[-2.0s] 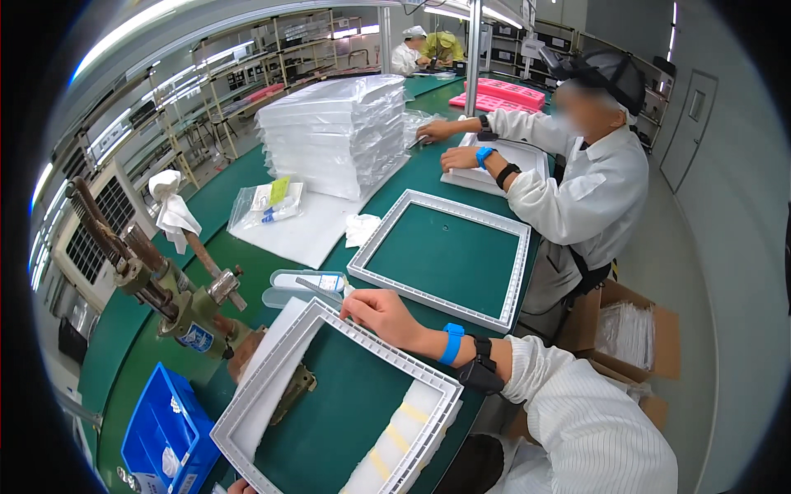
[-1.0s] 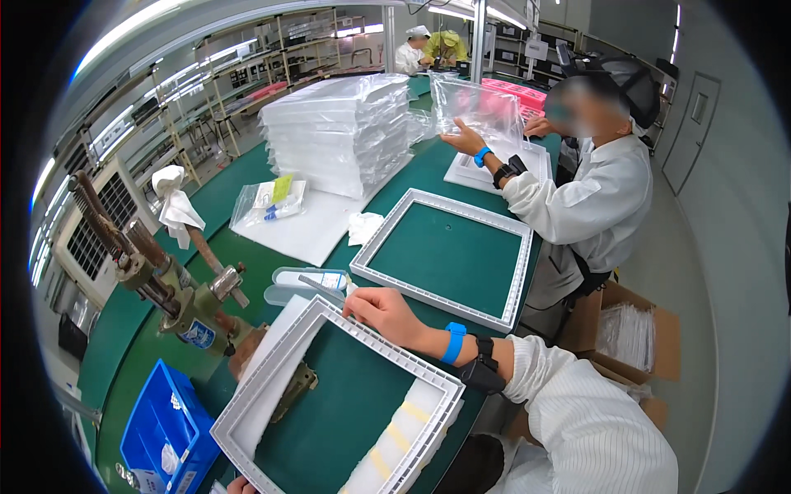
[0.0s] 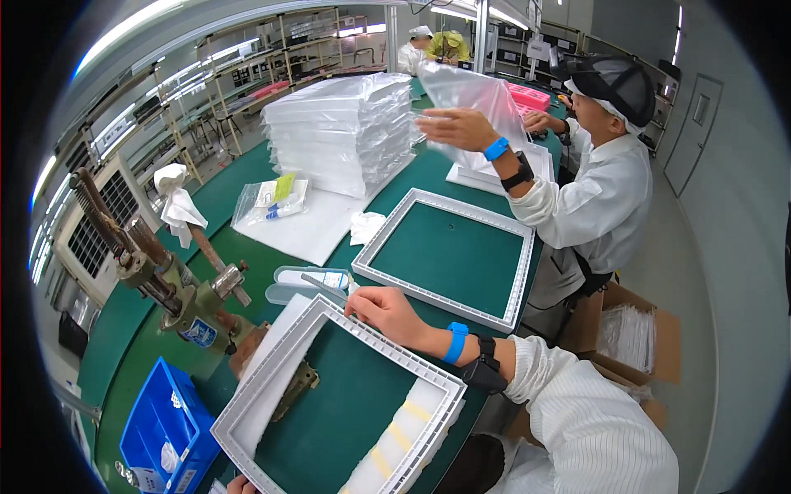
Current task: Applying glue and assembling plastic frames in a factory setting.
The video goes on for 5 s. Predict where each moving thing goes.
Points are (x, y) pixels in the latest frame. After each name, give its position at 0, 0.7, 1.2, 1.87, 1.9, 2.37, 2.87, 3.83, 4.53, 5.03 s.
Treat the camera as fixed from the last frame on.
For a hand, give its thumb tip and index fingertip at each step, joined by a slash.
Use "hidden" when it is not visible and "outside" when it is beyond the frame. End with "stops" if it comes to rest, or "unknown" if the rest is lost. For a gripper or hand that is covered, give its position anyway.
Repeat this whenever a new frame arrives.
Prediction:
thin white rod: (326, 288) (326, 287) (326, 288) (326, 288) (326, 288) (327, 287) (326, 287) (434, 260) (450, 271) (450, 271)
right hand: (351, 301)/(351, 315) (351, 302)/(350, 316) (352, 301)/(349, 316) (352, 301)/(351, 316) (352, 301)/(351, 316) (352, 300)/(351, 316) (352, 301)/(351, 315) (441, 265)/(442, 264) (476, 168)/(467, 166) (472, 166)/(466, 167)

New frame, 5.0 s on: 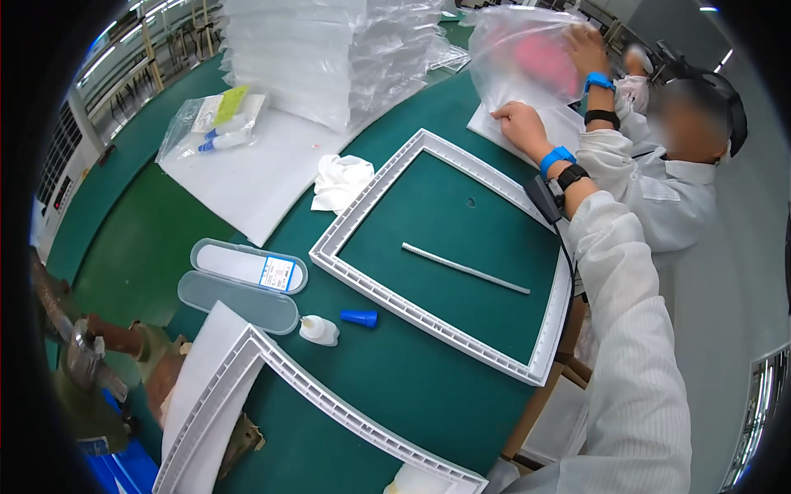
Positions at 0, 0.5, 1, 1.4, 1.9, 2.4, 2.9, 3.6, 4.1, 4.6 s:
left hand: outside outside outside outside/(183, 493) outside/(156, 484) outside/(148, 489) outside outside outside outside
right hand: (503, 116)/(493, 114) (506, 116)/(496, 108) (516, 136)/(514, 128) (484, 116)/(476, 109) (485, 109)/(480, 97) (483, 109)/(476, 81) (481, 107)/(473, 84) (493, 114)/(491, 98) (462, 193)/(444, 179) (306, 329)/(291, 318)

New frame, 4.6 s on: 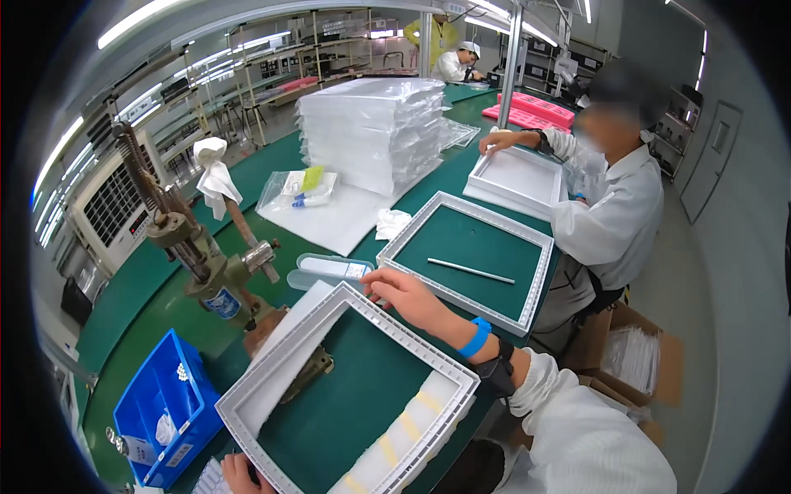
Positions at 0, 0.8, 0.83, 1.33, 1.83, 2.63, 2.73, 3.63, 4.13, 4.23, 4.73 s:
small white glue bottle: (374, 287) (375, 276) (378, 275) (373, 275) (373, 277) (376, 281) (374, 281) (372, 282) (393, 269) (397, 266) (399, 251)
left hand: (260, 468)/(253, 461) (263, 468)/(250, 460) (263, 467)/(250, 459) (267, 469)/(248, 457) (267, 469)/(247, 455) (265, 469)/(245, 453) (266, 469)/(247, 453) (268, 470)/(248, 454) (264, 464)/(260, 456) (266, 463)/(261, 455) (265, 450)/(262, 446)
right hand: (374, 287)/(365, 286) (385, 283)/(385, 280) (389, 281)/(389, 276) (373, 290)/(384, 272) (370, 294)/(383, 272) (369, 296)/(382, 277) (368, 296)/(381, 277) (368, 296)/(377, 278) (384, 286)/(385, 268) (388, 282)/(387, 263) (381, 268)/(381, 247)

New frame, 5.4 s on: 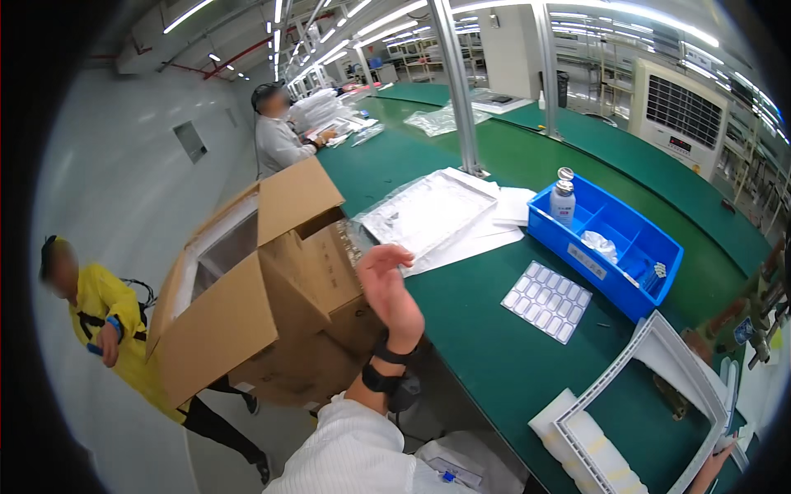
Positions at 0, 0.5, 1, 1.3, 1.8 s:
blue utility knife: (96, 350) (96, 350) (327, 425) (661, 433) (639, 457)
left hand: (399, 270)/(395, 248) (212, 395)/(203, 324) (296, 353)/(317, 339) (559, 430)/(563, 421) (639, 404)/(623, 417)
right hand: (713, 428)/(743, 411) (227, 382)/(209, 329) (692, 438)/(718, 422) unknown

